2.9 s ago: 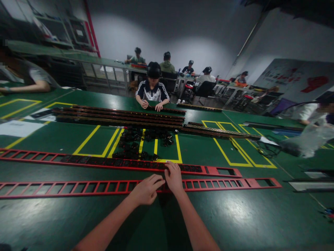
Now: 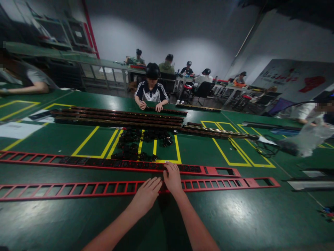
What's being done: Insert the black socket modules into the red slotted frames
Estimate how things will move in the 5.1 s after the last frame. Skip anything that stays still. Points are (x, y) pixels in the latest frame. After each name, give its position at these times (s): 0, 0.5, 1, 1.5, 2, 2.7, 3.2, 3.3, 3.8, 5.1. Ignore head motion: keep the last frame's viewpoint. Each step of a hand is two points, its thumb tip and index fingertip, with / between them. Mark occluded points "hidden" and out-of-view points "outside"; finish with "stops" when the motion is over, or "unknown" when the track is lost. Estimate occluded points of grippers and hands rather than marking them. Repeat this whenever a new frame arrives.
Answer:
black socket module: (153, 158) (153, 158) (153, 158) (153, 158) (153, 158) (153, 158) (153, 158) (145, 155) (148, 156) (169, 177)
left hand: (156, 192)/(163, 183) (157, 191)/(164, 181) (157, 191)/(163, 186) (159, 190)/(164, 188) (160, 190)/(165, 187) stops

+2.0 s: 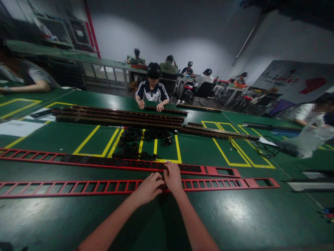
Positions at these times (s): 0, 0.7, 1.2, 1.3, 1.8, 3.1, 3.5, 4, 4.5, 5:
black socket module: (154, 158) (154, 158) (154, 158) (145, 155) (149, 156) (169, 177) (171, 177) (170, 177) (182, 185) (180, 183)
left hand: (160, 190)/(165, 187) (161, 190)/(164, 186) (163, 189)/(164, 184) (163, 189)/(164, 184) (163, 189)/(164, 183) (162, 190)/(164, 184) (162, 190)/(164, 184) (162, 189)/(165, 184) (162, 189)/(165, 185) (170, 191)/(170, 188)
right hand: (167, 170)/(163, 165) (159, 157)/(157, 150) (151, 153)/(150, 151) (150, 153)/(149, 152) (154, 155)/(152, 155) (168, 179)/(168, 172) (167, 179)/(168, 172) (167, 177)/(167, 171) (181, 184)/(179, 181) (179, 180)/(179, 179)

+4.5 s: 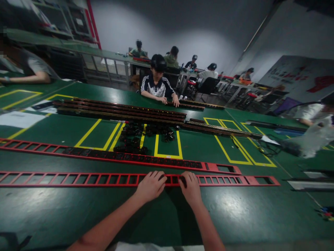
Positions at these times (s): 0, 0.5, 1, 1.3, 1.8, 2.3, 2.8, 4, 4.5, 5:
black socket module: (183, 181) (182, 178) (185, 178) (186, 178) (187, 179) (195, 180) (198, 179) (183, 176) (180, 177) (178, 177)
left hand: (163, 184)/(166, 179) (171, 186)/(171, 183) (172, 185)/(170, 185) (171, 184)/(172, 183) (174, 188)/(175, 184) (176, 188)/(180, 184) (181, 190)/(184, 184) (175, 187)/(178, 186) (173, 186)/(174, 186) (173, 186)/(174, 185)
right hand: (182, 180)/(180, 177) (180, 176)/(180, 175) (180, 175)/(181, 175) (180, 175)/(181, 175) (180, 175)/(181, 175) (189, 175)/(189, 173) (189, 175)/(190, 173) (185, 181)/(183, 176) (182, 181)/(180, 177) (182, 183)/(180, 178)

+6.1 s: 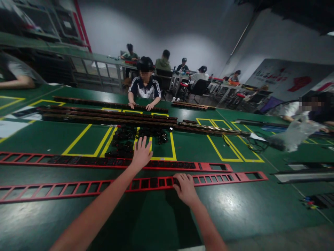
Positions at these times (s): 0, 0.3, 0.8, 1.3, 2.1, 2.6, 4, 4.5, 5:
black socket module: hidden hidden (140, 155) (175, 177) (174, 181) (172, 179) stops
left hand: (151, 152)/(152, 144) (145, 152)/(144, 149) (141, 156)/(142, 156) (171, 179)/(170, 177) (171, 183)/(173, 179) (171, 181)/(174, 173) (168, 183)/(174, 177) stops

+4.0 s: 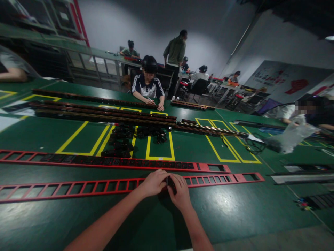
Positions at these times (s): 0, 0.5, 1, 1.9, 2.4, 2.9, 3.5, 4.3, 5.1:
left hand: (166, 183)/(172, 177) (166, 184)/(172, 177) (166, 184)/(172, 179) (167, 184)/(172, 179) (166, 184)/(172, 179) (166, 184)/(172, 179) (165, 186)/(173, 179) (163, 180)/(169, 179) (160, 187)/(171, 175)

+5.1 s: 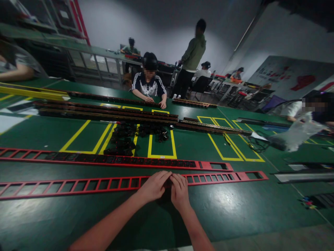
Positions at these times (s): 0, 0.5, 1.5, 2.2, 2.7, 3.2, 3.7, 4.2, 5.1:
black socket module: (169, 182) (168, 183) (171, 180) (168, 181) (167, 181) (167, 181) (167, 180) (140, 180) (138, 180)
left hand: (162, 185)/(173, 173) (161, 184)/(174, 173) (164, 185)/(164, 188) (164, 185)/(168, 174) (163, 185)/(167, 176) (166, 185)/(166, 177) (164, 183)/(169, 173) (135, 182)/(145, 174) (138, 183)/(141, 175)
right hand: (175, 185)/(169, 176) (174, 186)/(170, 177) (173, 182)/(173, 177) (171, 185)/(170, 179) (171, 185)/(169, 179) (171, 186)/(169, 179) (171, 184)/(169, 179) (145, 184)/(142, 177) (144, 183)/(139, 177)

